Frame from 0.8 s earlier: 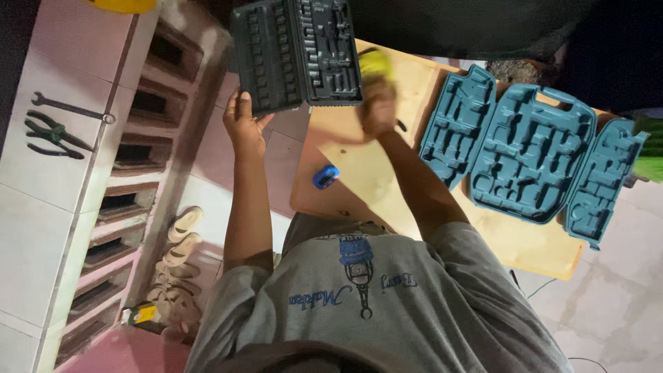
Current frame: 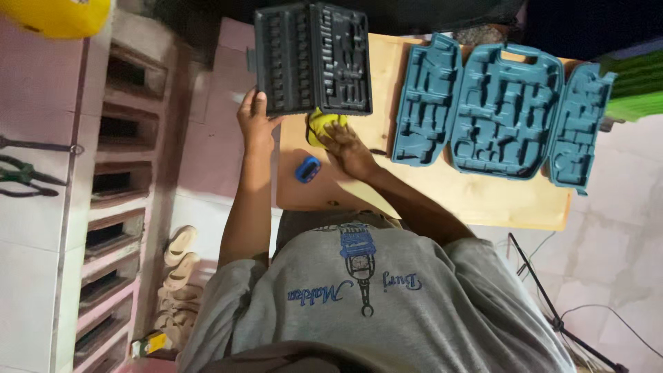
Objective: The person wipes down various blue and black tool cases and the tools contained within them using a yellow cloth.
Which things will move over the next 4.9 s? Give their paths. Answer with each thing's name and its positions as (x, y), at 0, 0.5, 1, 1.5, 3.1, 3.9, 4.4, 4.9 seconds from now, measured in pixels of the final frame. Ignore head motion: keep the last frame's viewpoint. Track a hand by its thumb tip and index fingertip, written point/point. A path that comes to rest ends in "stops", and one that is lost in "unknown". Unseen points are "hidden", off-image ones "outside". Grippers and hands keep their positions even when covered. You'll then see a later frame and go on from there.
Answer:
black plastic tool case: (313, 59) (344, 86) (341, 99) stops
yellow cloth: (325, 127) (369, 159) (360, 171) (400, 188) (422, 203) (472, 149) (517, 131) (518, 132)
left hand: (262, 91)/(264, 84) (300, 109)/(295, 100) (294, 115)/(287, 108) (285, 169)/(280, 161) (399, 219)/(390, 197) (416, 188)/(417, 164) (416, 173)/(422, 145) (413, 171)/(422, 146)
right hand: (342, 134)/(339, 120) (367, 187)/(359, 171) (373, 191)/(363, 178) (405, 214)/(399, 202) (423, 223)/(420, 214) (486, 168)/(481, 164) (496, 145)/(504, 131) (496, 149)/(502, 132)

